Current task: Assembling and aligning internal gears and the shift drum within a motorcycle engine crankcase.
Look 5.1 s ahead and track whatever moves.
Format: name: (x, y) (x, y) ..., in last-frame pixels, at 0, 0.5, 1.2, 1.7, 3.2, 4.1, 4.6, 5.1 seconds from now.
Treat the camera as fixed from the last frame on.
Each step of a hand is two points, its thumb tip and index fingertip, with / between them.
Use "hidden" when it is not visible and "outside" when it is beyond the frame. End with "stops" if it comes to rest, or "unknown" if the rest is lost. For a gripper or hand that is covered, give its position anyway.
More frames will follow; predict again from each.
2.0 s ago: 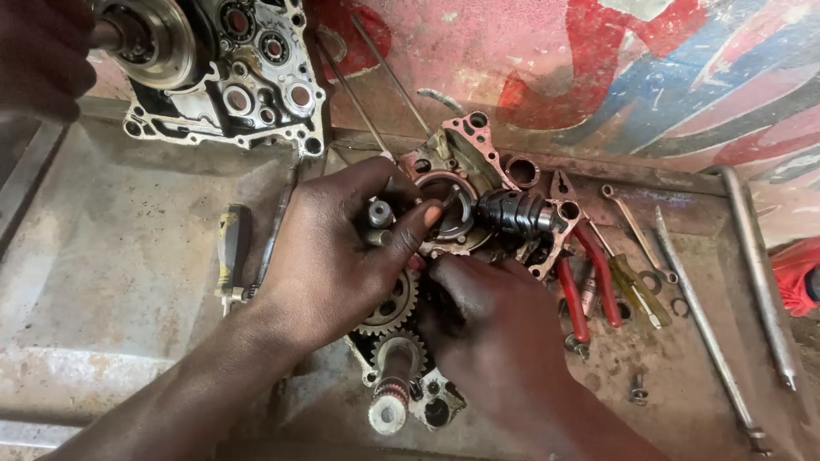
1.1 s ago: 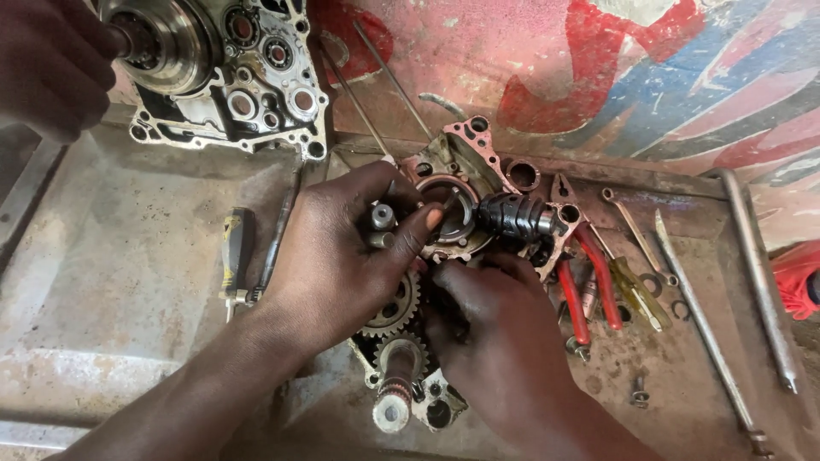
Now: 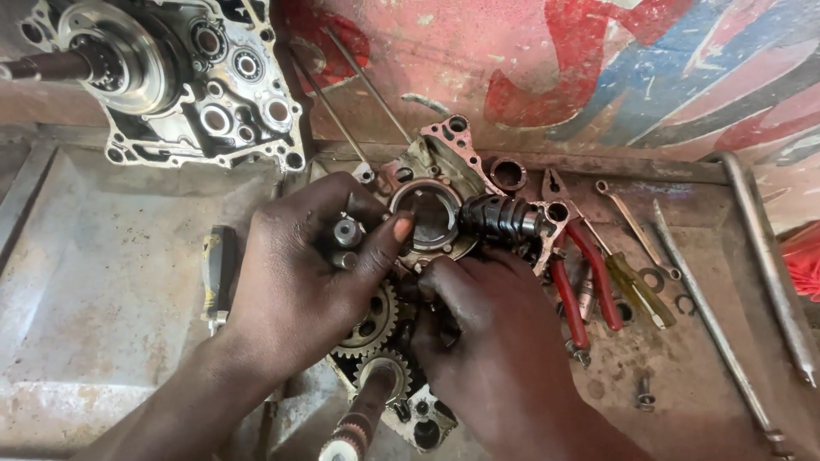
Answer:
metal shift fork: hidden hidden hidden hidden (409, 288) (408, 292) (413, 296) (418, 302)
right hand: (430, 316)/(432, 307) (422, 311)/(423, 295) (418, 304)/(424, 294) (418, 313)/(416, 289) (424, 322)/(432, 312) (407, 331)/(418, 298) (426, 326)/(430, 296) (407, 308)/(419, 295)

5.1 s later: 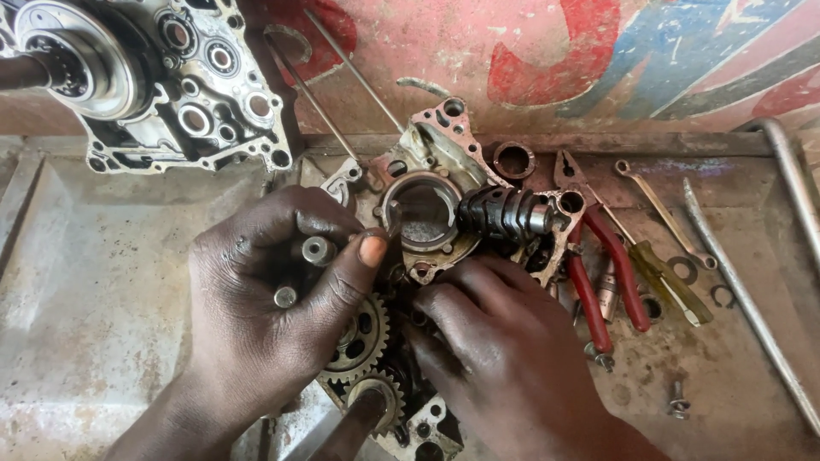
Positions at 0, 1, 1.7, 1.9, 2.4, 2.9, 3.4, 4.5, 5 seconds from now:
metal shift fork: (414, 315) (417, 311) (425, 309) (427, 309) (434, 307) (431, 309) (434, 306) (405, 280) (414, 261)
left hand: (379, 238)/(357, 252) (378, 233)/(360, 245) (381, 230)/(363, 243) (383, 232)/(365, 246) (383, 233)/(366, 249) (383, 231)/(354, 261) (386, 235)/(354, 256) (379, 263)/(386, 247) (389, 272)/(388, 260)
right hand: (401, 323)/(414, 307) (414, 337)/(417, 297) (430, 334)/(418, 299) (430, 329)/(416, 287) (462, 376)/(430, 377) outside/(420, 386) (449, 410)/(432, 384) (416, 305)/(411, 259) (441, 284)/(427, 240)

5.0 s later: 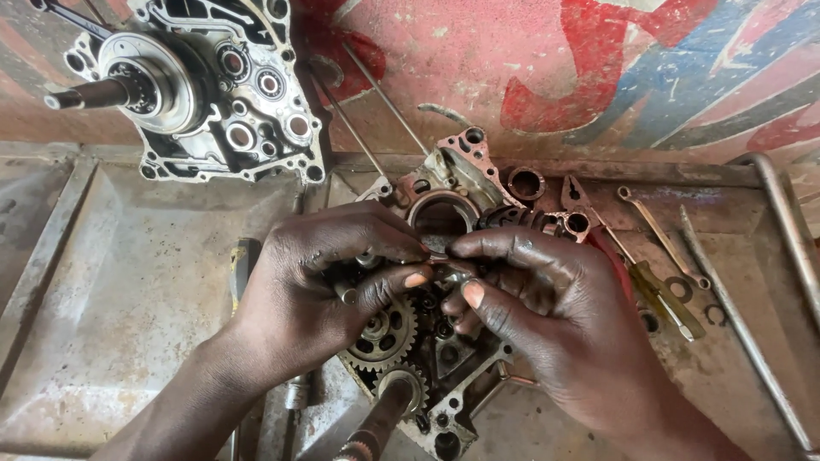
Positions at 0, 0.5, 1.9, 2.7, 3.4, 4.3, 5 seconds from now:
metal shift fork: (445, 269) (447, 275) (449, 320) (437, 332) (430, 324) (427, 308) (429, 308)
left hand: (427, 276)/(426, 267) (425, 278)/(425, 273) (418, 253)/(403, 277) (416, 248)/(384, 283) (415, 250)/(375, 286) (415, 249)/(393, 276) (414, 245)/(394, 273)
right hand: (466, 290)/(453, 252) (463, 293)/(456, 251) (472, 336)/(469, 338) (456, 361)/(448, 353) (435, 351)/(424, 306) (464, 335)/(420, 235) (471, 301)/(408, 229)

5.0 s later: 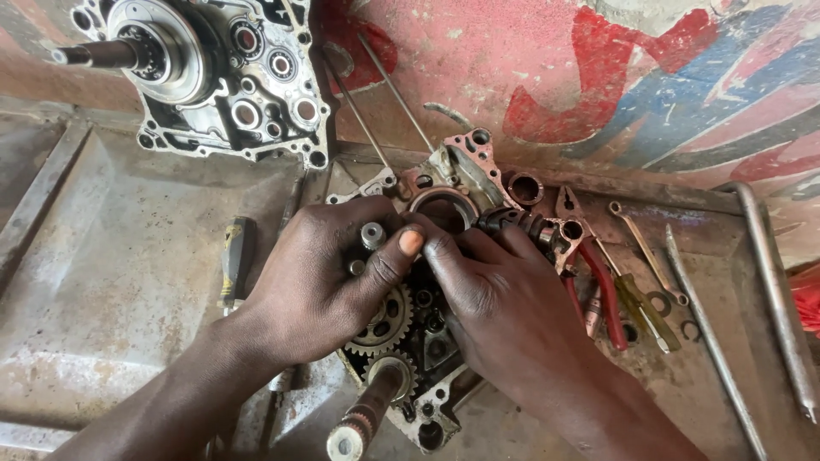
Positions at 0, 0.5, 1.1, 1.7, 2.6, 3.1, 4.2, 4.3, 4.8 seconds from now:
metal shift fork: (424, 298) (423, 295) (429, 299) (425, 294) (437, 315) (431, 315) (430, 311) (425, 309) (423, 289)
left hand: (420, 233)/(396, 260) (421, 233)/(420, 247) (421, 233)/(399, 257) (422, 235)/(394, 258) (421, 233)/(383, 263) (420, 233)/(379, 268) (419, 235)/(389, 263) (418, 234)/(383, 263) (418, 235)/(381, 264)
right hand: (466, 295)/(411, 219) (461, 297)/(405, 208) (440, 331)/(416, 230) (453, 347)/(451, 332) (457, 303)/(435, 316) (448, 301)/(453, 343) (419, 337)/(428, 277) (417, 338)/(435, 294) (440, 318)/(430, 282)

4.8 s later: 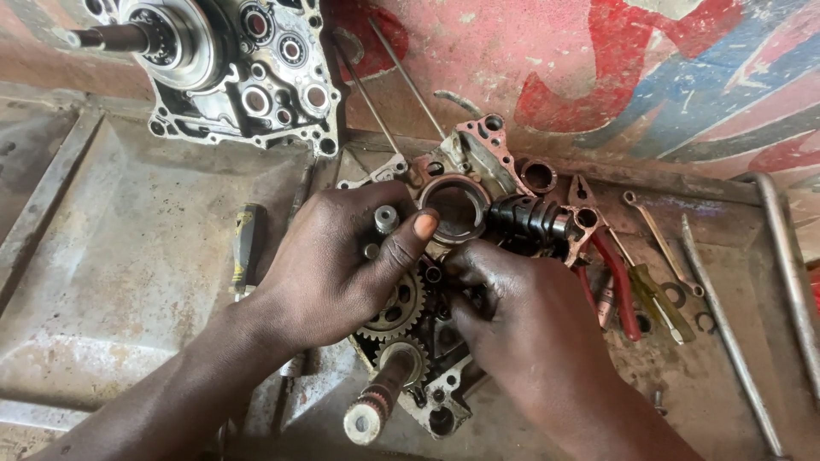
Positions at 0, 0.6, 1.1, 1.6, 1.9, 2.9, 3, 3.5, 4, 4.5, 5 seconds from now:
black grooved shift drum: (530, 219) (530, 219) (530, 219) (531, 221) (536, 222) (483, 296) (478, 299) (482, 298) (482, 301) (463, 310) (492, 289)
left hand: (430, 218)/(392, 248) (430, 222)/(396, 245) (428, 220)/(393, 249) (432, 221)/(389, 251) (432, 217)/(394, 248) (431, 222)/(400, 244) (431, 222)/(405, 244) (429, 221)/(420, 226) (431, 222)/(414, 235) (432, 221)/(408, 239) (428, 221)/(427, 228)
right hand: (450, 304)/(440, 268) (453, 297)/(427, 260) (564, 204)/(575, 163) (580, 253)/(577, 236) (527, 256)/(553, 194) (474, 327)/(461, 275) (470, 332)/(453, 271) (472, 332)/(454, 269) (473, 334)/(477, 281) (452, 347)/(458, 294) (498, 340)/(470, 275)

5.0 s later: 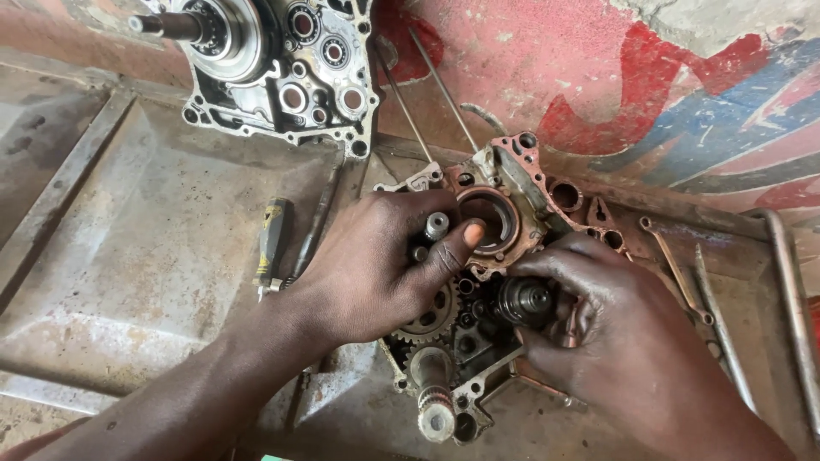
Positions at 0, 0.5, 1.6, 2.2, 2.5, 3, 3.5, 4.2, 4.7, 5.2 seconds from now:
black grooved shift drum: (523, 301) (509, 310) (500, 318) (498, 305) (498, 306) (500, 305) (500, 306) (493, 305) stops
right hand: (525, 352)/(503, 286) (500, 344)/(494, 289) (500, 355)/(484, 311) (494, 329)/(476, 299) (493, 332)/(480, 297) (492, 332)/(496, 296) (488, 336)/(496, 288) (463, 322)/(510, 261) (465, 323)/(493, 242) (462, 317)/(491, 237)

